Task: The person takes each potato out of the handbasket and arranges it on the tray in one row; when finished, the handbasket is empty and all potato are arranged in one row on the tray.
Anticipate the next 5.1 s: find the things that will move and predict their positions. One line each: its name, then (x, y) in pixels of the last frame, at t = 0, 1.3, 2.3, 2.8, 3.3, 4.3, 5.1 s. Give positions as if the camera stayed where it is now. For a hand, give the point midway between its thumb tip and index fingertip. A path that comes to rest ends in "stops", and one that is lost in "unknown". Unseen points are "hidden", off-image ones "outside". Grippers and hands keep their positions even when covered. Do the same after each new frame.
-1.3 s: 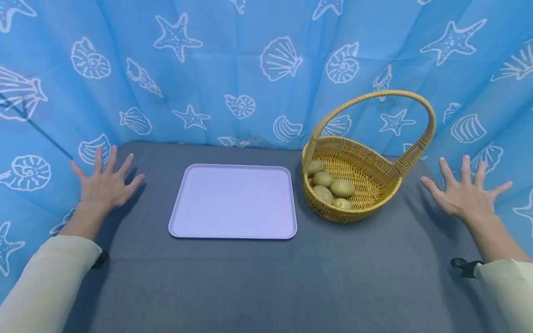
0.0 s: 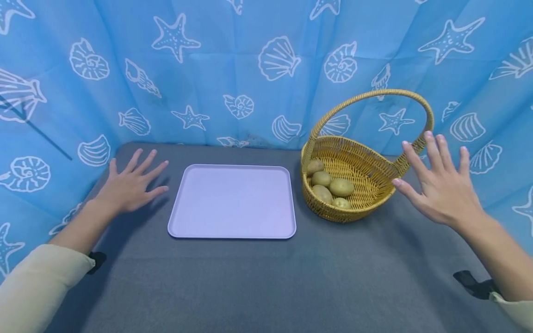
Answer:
oval yellow potato: (341, 188) (341, 188) (341, 188) (339, 187) (344, 179) (277, 201) (218, 218)
left hand: (172, 175) (188, 198) (189, 197) unknown
right hand: (406, 161) (351, 171) (345, 185) (344, 186) (347, 177) (281, 202) (220, 218)

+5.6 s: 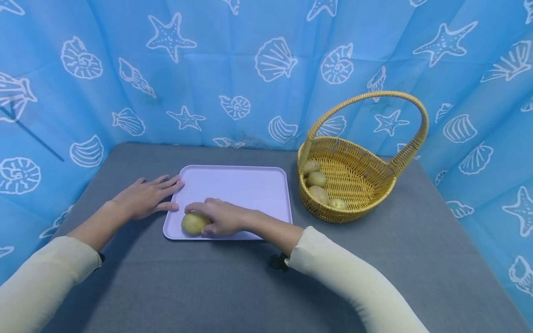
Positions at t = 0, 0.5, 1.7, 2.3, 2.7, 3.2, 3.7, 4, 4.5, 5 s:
oval yellow potato: (196, 224) (183, 226) stops
small round yellow potato: (337, 204) (337, 204) (337, 204) (337, 204) (337, 204) (338, 204) (337, 204) (339, 202) (332, 195) (293, 196)
right hand: (197, 222) (186, 225) (271, 211) (341, 193) (345, 200) (343, 204) (342, 206) (341, 203) (334, 190) (297, 194)

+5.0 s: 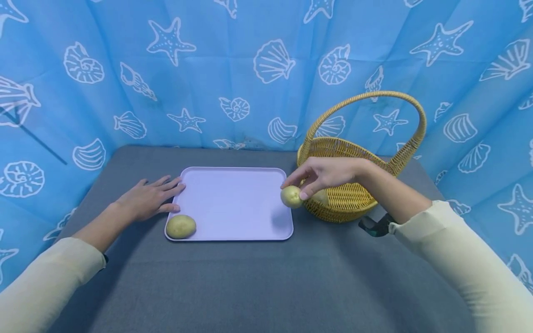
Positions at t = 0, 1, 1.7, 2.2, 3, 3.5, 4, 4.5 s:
small round yellow potato: (291, 196) (217, 221) (206, 228) stops
right hand: (296, 194) (219, 219) (208, 226) (223, 219) (313, 184) (332, 184) (327, 189) (324, 194)

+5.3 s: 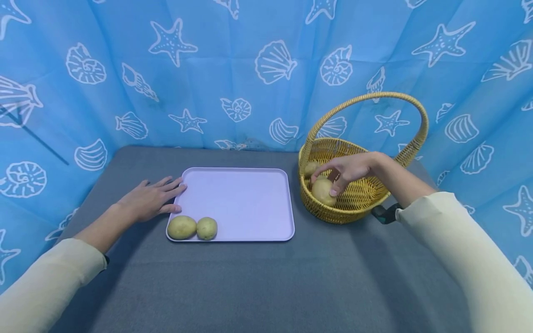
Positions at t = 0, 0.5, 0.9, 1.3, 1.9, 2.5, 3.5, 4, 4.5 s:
large tan potato: (324, 191) (320, 185) (293, 196) (260, 214) (229, 224) stops
right hand: (326, 189) (322, 182) (295, 195) (263, 212) (232, 220) (243, 216) (325, 178) (338, 171) (333, 178)

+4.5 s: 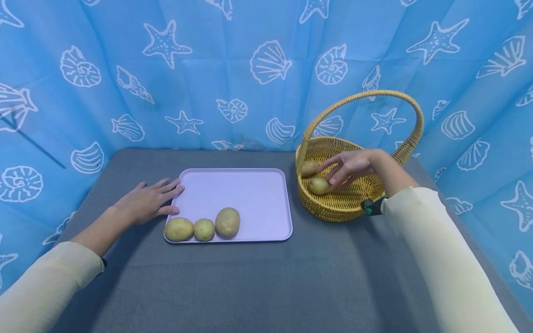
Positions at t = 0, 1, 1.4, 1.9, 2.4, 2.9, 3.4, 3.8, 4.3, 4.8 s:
small oval yellow potato: (318, 186) (311, 184) (313, 183) (317, 177) (294, 192) (263, 215) (247, 230) stops
right hand: (330, 177) (316, 183) (317, 182) (321, 178) (298, 193) (267, 216) (253, 229) (253, 229) (264, 215) (314, 186)

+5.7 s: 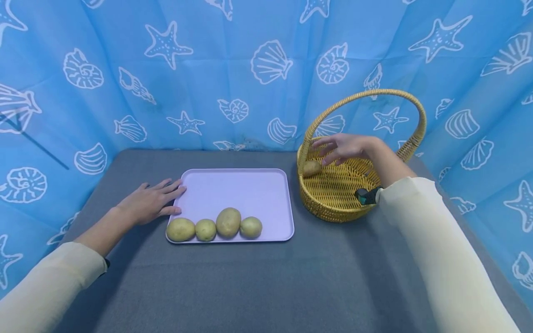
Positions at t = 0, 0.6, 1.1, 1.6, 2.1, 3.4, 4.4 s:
brownish oval potato: (311, 168) (311, 168) (310, 168) (311, 169) (319, 168) (282, 214) (273, 225)
right hand: (322, 156) (319, 158) (317, 164) (317, 166) (326, 165) (287, 210) (279, 219)

